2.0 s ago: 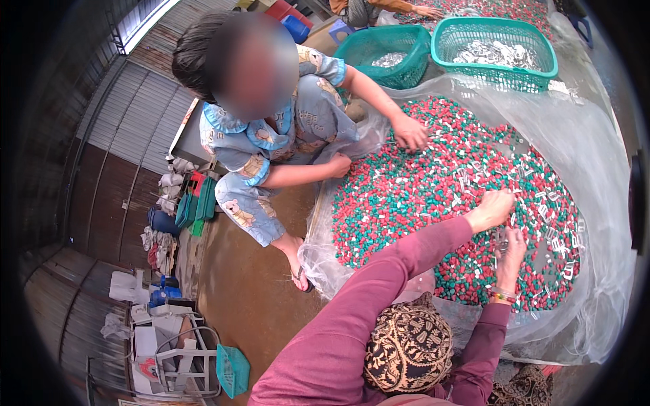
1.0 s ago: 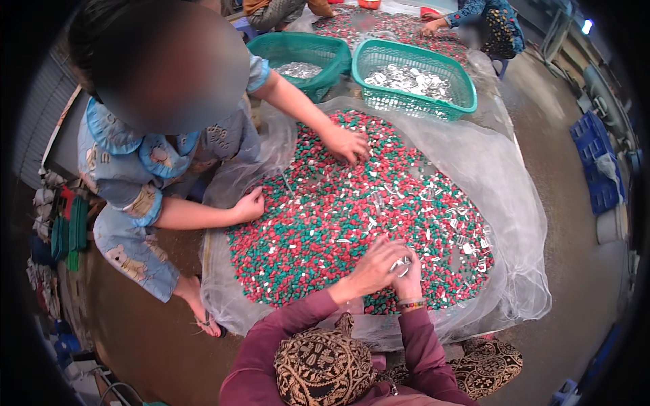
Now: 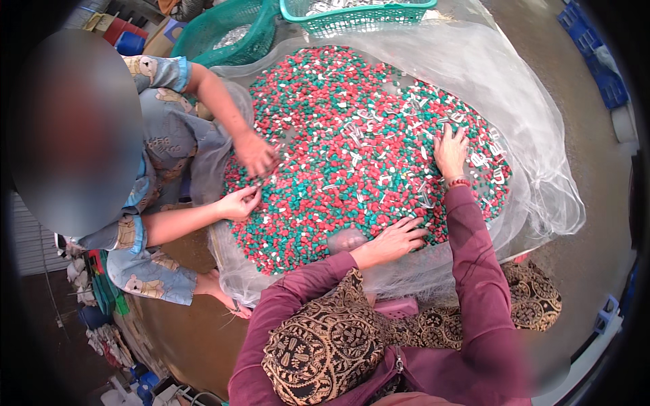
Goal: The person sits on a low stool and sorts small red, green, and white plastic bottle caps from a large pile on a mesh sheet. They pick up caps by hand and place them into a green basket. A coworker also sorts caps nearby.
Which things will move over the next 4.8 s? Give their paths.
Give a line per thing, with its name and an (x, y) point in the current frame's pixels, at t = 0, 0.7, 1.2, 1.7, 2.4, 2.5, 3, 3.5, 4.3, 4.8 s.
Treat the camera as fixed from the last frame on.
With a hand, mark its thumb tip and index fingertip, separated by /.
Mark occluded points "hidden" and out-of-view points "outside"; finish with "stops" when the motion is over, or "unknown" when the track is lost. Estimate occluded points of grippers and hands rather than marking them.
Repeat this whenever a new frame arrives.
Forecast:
bunch of silver metal buckles: hidden hidden hidden hidden (443, 182) (451, 184) (443, 156) (454, 173) (442, 151) (452, 153)
bunch of silver metal buckles: hidden hidden hidden (389, 177) (385, 176) (384, 175) hidden hidden (367, 145) (347, 181)
left hand: (412, 247)/(423, 241) (381, 175)/(381, 165) (370, 181)/(375, 170) (375, 169)/(384, 147) (386, 164)/(392, 167) (383, 158)/(391, 164) (406, 262)/(413, 255) (379, 159)/(376, 131) (360, 141)/(369, 134) (337, 156)/(356, 160)
right hand: (436, 138)/(448, 123) (465, 165)/(456, 159) (456, 178)/(454, 153) (428, 207)/(435, 193) (444, 180)/(441, 182) (451, 175)/(445, 176) (434, 157)/(444, 160) (457, 161)/(456, 148) (434, 154)/(440, 138) (457, 149)/(449, 125)

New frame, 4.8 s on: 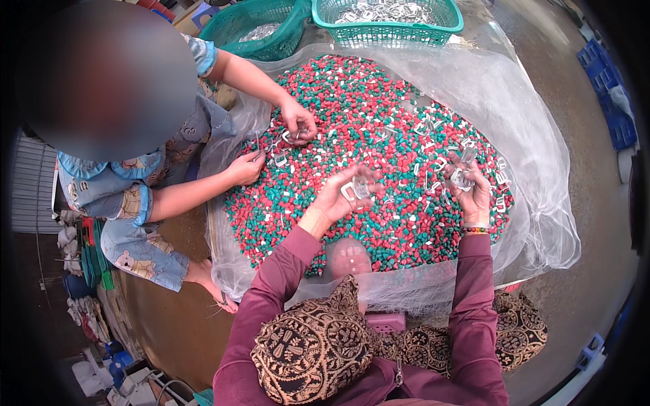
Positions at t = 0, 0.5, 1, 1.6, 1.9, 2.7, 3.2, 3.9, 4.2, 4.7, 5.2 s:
bunch of silver metal buckles: (462, 178) (450, 165) (394, 181) (472, 210) (427, 216) (404, 209) (410, 215) (446, 229) (382, 223) (337, 26) hidden
bunch of silver metal buckles: (357, 190) (358, 203) (370, 186) (362, 177) (358, 171) (364, 177) (377, 199) (367, 201) (382, 223) (337, 26) hidden
left hand: (352, 163)/(370, 170) (366, 184)/(373, 179) (382, 188)/(382, 184) (401, 166)/(401, 150) (366, 178)/(366, 174) (376, 181)/(386, 170) (382, 186)/(388, 181) (359, 182)/(371, 193) (370, 201)/(388, 204) (298, 14)/(323, 10) (328, 180)/(326, 161)
right hand: (468, 174)/(463, 150) (445, 168)/(451, 161) (394, 180)/(394, 173) (479, 196)/(471, 190) (427, 209)/(423, 192) (405, 193)/(402, 189) (404, 208)/(406, 202) (452, 216)/(448, 202) (398, 213)/(394, 198) (464, 184)/(473, 170) (478, 183)/(473, 176)

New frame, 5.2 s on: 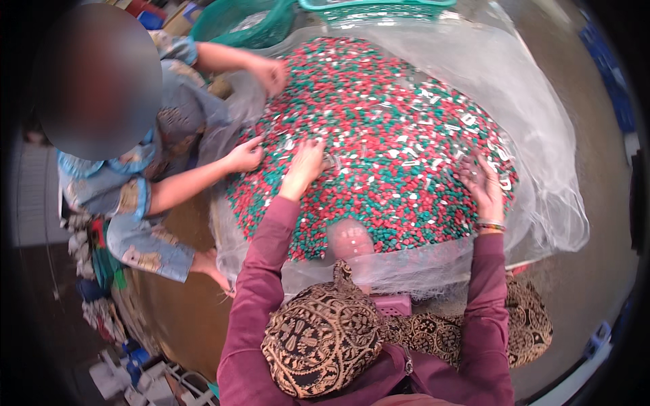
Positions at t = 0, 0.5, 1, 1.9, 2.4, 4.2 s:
bunch of silver metal buckles: hidden (329, 154) (349, 158) (384, 119) (395, 118) (358, 179)
left hand: (326, 162)/(322, 144) (325, 145)/(332, 142) (354, 151)/(352, 153) (399, 127)/(384, 129) (402, 91)/(409, 98) (353, 156)/(363, 153)
right hand: (479, 158)/(474, 151) (492, 150)/(498, 131) (419, 159)/(422, 153) (463, 153)/(470, 147) (459, 179)/(452, 162) (493, 154)/(506, 146)

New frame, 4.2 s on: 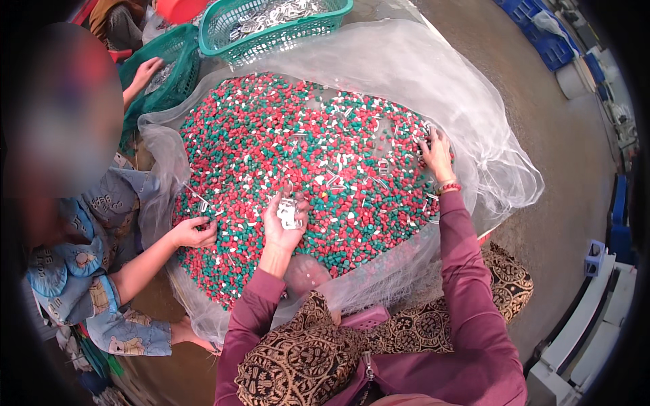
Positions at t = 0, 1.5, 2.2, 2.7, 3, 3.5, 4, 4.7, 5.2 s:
bunch of silver metal buckles: (289, 213) (300, 210) (304, 209) (306, 209) (323, 221) (276, 214) (302, 212) (312, 212) (321, 213)
bunch of silver metal buckles: hidden hidden hidden hidden hidden (373, 196) (375, 197) (362, 231) (374, 231)
left hand: (279, 192)/(288, 187) (303, 191)/(309, 188) (315, 183)/(320, 178) (287, 184)/(311, 183) (310, 197)/(329, 192) (261, 191)/(271, 203) (319, 204)/(319, 198) (327, 212)/(322, 201) (329, 216)/(327, 212)
right hand: (419, 143)/(430, 130) (383, 144)/(385, 118) (391, 136)/(387, 130) (374, 164)/(378, 153) (331, 214)/(320, 191) (416, 132)/(422, 126) (377, 198)/(367, 182) (365, 233)/(366, 220) (387, 203)/(365, 199)

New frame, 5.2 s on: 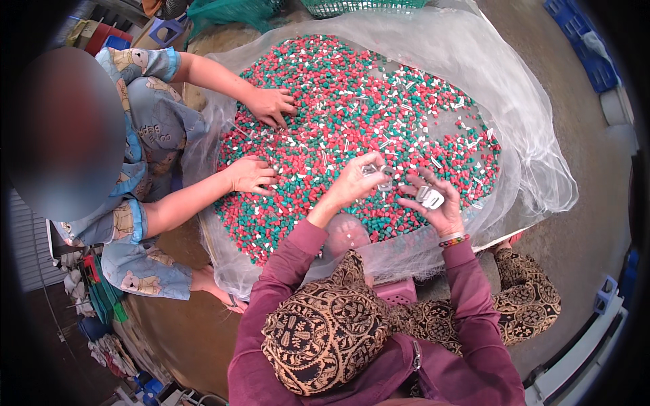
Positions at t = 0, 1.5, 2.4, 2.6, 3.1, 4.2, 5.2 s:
bunch of silver metal buckles: (377, 175) (417, 148) hidden hidden hidden hidden hidden
bunch of silver metal buckles: (430, 197) (413, 145) hidden hidden hidden hidden hidden
left hand: (385, 179)/(382, 176) (402, 157)/(402, 138) (353, 132)/(356, 125) (328, 153)/(327, 146) outside (330, 128)/(328, 124) (341, 150)/(333, 153)
right hand: (442, 177)/(420, 170) (427, 131)/(413, 126) (383, 89)/(384, 75) (368, 135)/(367, 118) (396, 144)/(398, 120) (396, 136)/(395, 134) (393, 164)/(403, 150)

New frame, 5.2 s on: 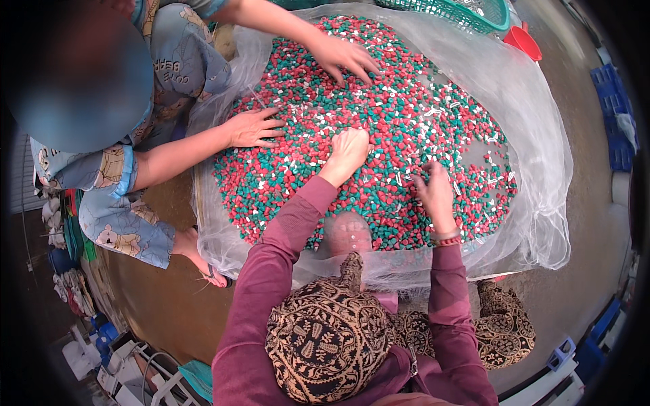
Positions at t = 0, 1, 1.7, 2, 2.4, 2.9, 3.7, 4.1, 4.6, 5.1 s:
bunch of small metal pins: hidden (335, 140) hidden hidden hidden (340, 135) (355, 160) (350, 154) (345, 148) (340, 143)
bunch of small metal pins: hidden hidden (486, 200) (480, 200) (473, 200) (464, 199) (463, 206) (433, 211) (438, 192) (441, 175)
left hand: (369, 145)/(359, 145) (342, 131)/(346, 136) (371, 153)/(370, 157) (412, 148)/(413, 156) (406, 150)/(407, 145) (353, 128)/(348, 137) (352, 138)/(362, 158) (372, 178)/(363, 174) (360, 130)/(350, 126) (354, 128)/(357, 134)
right hand: (417, 176)/(431, 166) (398, 175)/(408, 169) (496, 186)/(486, 199) (457, 188)/(463, 189) (419, 178)/(425, 173) (467, 179)/(464, 196) (475, 186)/(467, 204) (439, 195)/(439, 205) (395, 170)/(395, 159) (446, 167)/(444, 165)

